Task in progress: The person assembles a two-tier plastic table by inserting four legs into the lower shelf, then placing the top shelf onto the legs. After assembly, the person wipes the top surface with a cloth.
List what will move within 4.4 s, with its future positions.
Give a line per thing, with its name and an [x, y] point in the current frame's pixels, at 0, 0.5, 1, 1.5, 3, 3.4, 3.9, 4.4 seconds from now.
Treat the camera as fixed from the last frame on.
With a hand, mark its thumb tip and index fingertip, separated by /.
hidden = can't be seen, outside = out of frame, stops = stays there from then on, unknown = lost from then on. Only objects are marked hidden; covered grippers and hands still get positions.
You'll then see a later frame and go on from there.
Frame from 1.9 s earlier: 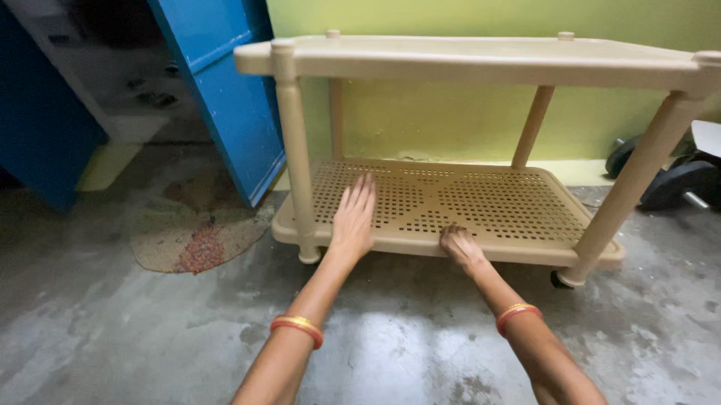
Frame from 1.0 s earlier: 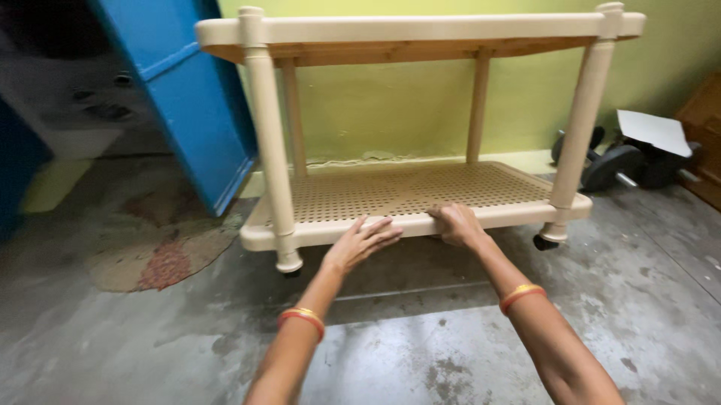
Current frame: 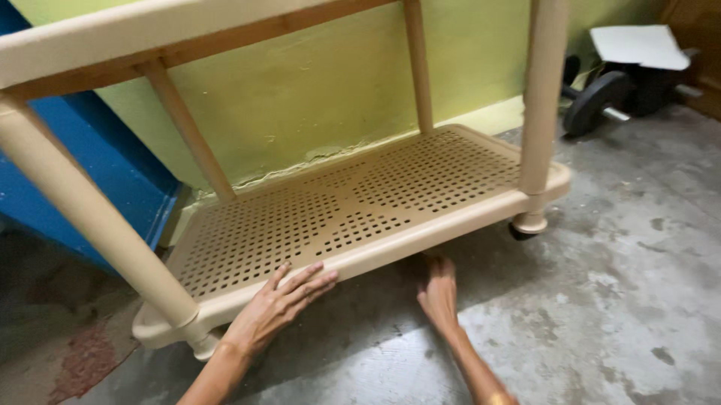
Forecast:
beige two-tier plastic table: [327, 141] [303, 123] [243, 68] stops
grey wiping cloth: hidden [494, 372] [458, 332] [428, 283] outside [308, 30] [253, 36] [536, 6]
left hand: [294, 303]/[334, 277] [328, 317]/[359, 296] [385, 386]/[394, 289] [427, 305]/[422, 283] [186, 89]/[201, 16] [2, 18]/outside outside outside
right hand: [423, 281]/[431, 268] [539, 345]/[563, 333] [456, 251]/[473, 207] [441, 277]/[420, 258] [427, 7]/outside [253, 24]/[283, 30] [217, 44]/[225, 51] outside

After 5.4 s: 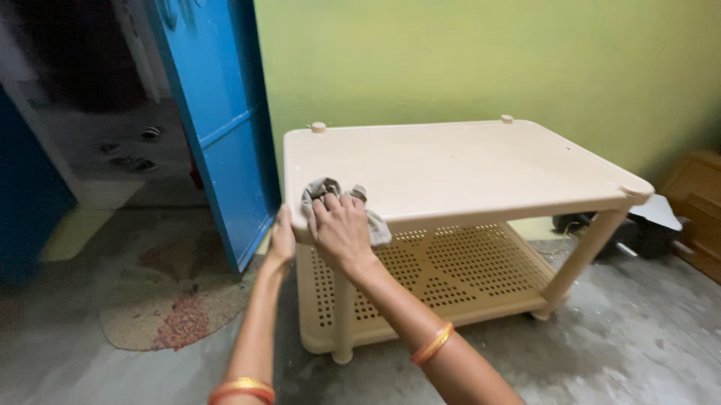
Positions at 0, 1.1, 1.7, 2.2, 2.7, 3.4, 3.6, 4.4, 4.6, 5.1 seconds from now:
beige two-tier plastic table: [445, 202] [445, 202] [445, 202] [445, 202] [445, 202] [445, 202] [445, 202] [460, 208] [461, 204] [450, 206]
grey wiping cloth: [338, 205] [316, 221] [308, 170] [419, 167] [405, 193] [523, 198] [459, 209] [519, 199] [524, 198] [555, 187]
left hand: [282, 202]/[292, 202] [272, 198]/[289, 191] [297, 193]/[296, 201] [290, 194]/[286, 200] [344, 187]/[314, 172] [361, 192]/[341, 174] [355, 189]/[335, 172] [476, 248]/[452, 195] [456, 234]/[468, 195] [426, 199]/[403, 198]
right hand: [304, 209]/[314, 210] [283, 231]/[291, 204] [301, 177]/[292, 163] [409, 169]/[405, 156] [386, 198]/[386, 183] [500, 196]/[506, 186] [441, 208]/[443, 194] [528, 194]/[514, 195] [531, 197]/[520, 202] [533, 177]/[540, 175]

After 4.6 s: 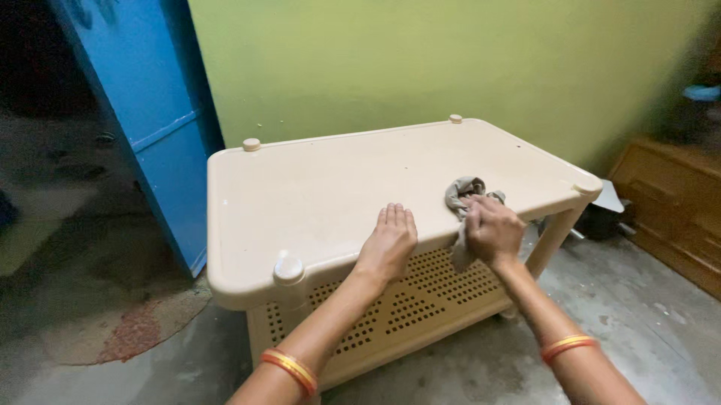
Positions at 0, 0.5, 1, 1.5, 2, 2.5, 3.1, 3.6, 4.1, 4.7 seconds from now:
beige two-tier plastic table: [394, 219] [368, 252] stops
grey wiping cloth: [469, 205] [507, 187] [337, 174] [429, 150] [445, 164] [454, 182] [329, 173] [258, 169] [265, 175] [281, 175]
left hand: [394, 251]/[405, 207] [356, 214]/[337, 211] [332, 183]/[298, 164] [334, 188]/[299, 172] [332, 192]/[298, 174] [301, 198]/[282, 194] [281, 193]/[255, 171] [271, 184]/[208, 153] [267, 191]/[213, 159] [266, 181]/[221, 161]
right hand: [476, 205]/[466, 209] [484, 178]/[492, 174] [323, 179]/[313, 164] [415, 150]/[416, 139] [430, 169]/[427, 153] [437, 184]/[434, 166] [297, 156]/[307, 155] [240, 159]/[241, 155] [240, 155]/[248, 151] [267, 158]/[266, 152]

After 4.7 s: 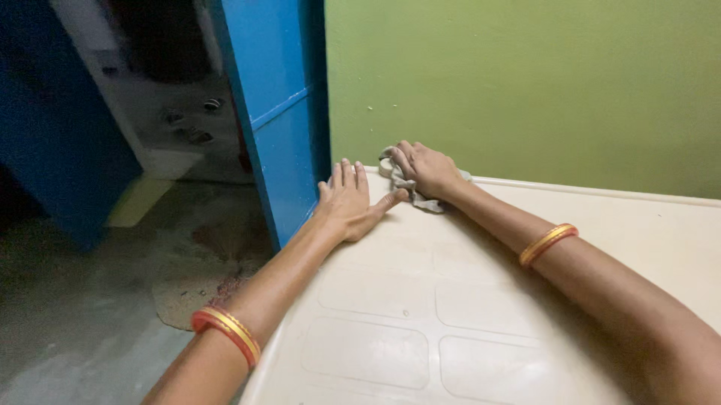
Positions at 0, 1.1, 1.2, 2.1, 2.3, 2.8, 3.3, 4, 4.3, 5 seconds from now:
grey wiping cloth: [411, 183] [379, 186] [381, 186] [335, 261] [344, 185] [346, 225] [464, 254] [666, 235] [485, 194] [664, 203]
left hand: [406, 195]/[354, 160] [349, 143]/[324, 132] [351, 144]/[324, 133] [272, 144]/[316, 153] [244, 180]/[263, 184] [283, 205]/[258, 172] [408, 196]/[359, 165] [596, 232]/[546, 178] [558, 198]/[497, 159] [572, 228]/[518, 175]
right hand: [400, 163]/[398, 154] [350, 175]/[353, 156] [352, 176]/[352, 152] [314, 264]/[306, 241] [326, 183]/[325, 171] [316, 233]/[304, 210] [447, 259]/[436, 231] [638, 224]/[640, 205] [471, 215]/[465, 176] [643, 199]/[639, 182]

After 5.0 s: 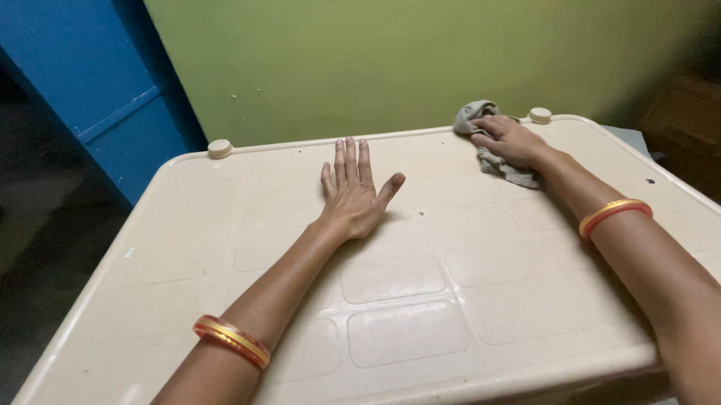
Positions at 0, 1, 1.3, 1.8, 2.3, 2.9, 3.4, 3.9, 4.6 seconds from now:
beige two-tier plastic table: [389, 270] [389, 270] [389, 270] [389, 270] [389, 270] [389, 270] [388, 245] [379, 235] [380, 245]
grey wiping cloth: [492, 141] [519, 241] [560, 171] [563, 143] [651, 205] [605, 280] [552, 200] [590, 182] [544, 224]
left hand: [405, 182]/[362, 142] [484, 171]/[433, 141] [520, 177]/[470, 134] [505, 208]/[456, 158] [508, 203]/[460, 158] [523, 221]/[489, 167] [523, 300]/[499, 202] [498, 286]/[494, 201] [506, 285]/[498, 202]
right hand: [475, 141]/[475, 126] [487, 233]/[482, 205] [535, 165]/[543, 146] [538, 137]/[547, 121] [620, 190]/[631, 171] [615, 285]/[597, 272] [549, 205]/[549, 201] [600, 176]/[601, 178] [552, 229]/[549, 227]

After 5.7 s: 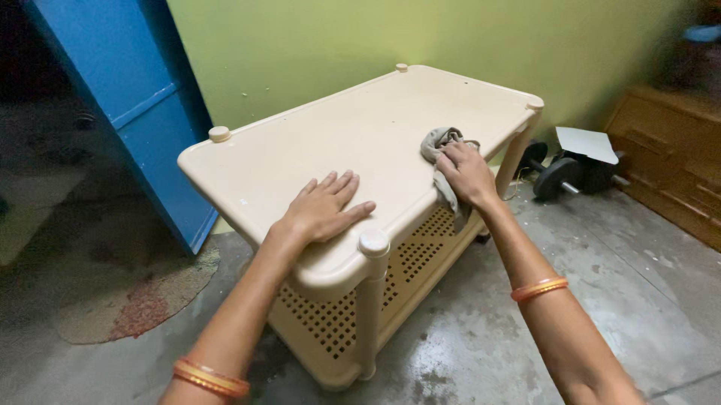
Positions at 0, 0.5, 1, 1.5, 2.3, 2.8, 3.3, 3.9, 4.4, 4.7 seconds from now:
beige two-tier plastic table: [372, 186] [372, 174] [372, 174] [372, 174] [372, 174] [372, 174] [370, 181] [365, 186] [346, 176] [340, 155]
grey wiping cloth: [446, 163] [359, 211] [366, 186] [328, 236] [232, 178] [284, 178] [419, 162] [443, 156] [397, 102] [388, 90]
left hand: [380, 206]/[361, 175] [288, 146]/[310, 145] [273, 157]/[291, 170] [223, 163]/[278, 156] [134, 200]/[188, 177] [202, 181]/[231, 170] [401, 220]/[386, 188] [272, 225]/[305, 204] [197, 190]/[226, 142] [197, 169]/[213, 128]
right hand: [437, 158]/[440, 153] [348, 222]/[335, 212] [349, 199]/[347, 185] [322, 222]/[312, 225] [218, 197]/[208, 187] [256, 183]/[244, 167] [413, 169]/[409, 155] [447, 177]/[436, 158] [397, 135]/[387, 109] [387, 118]/[377, 97]

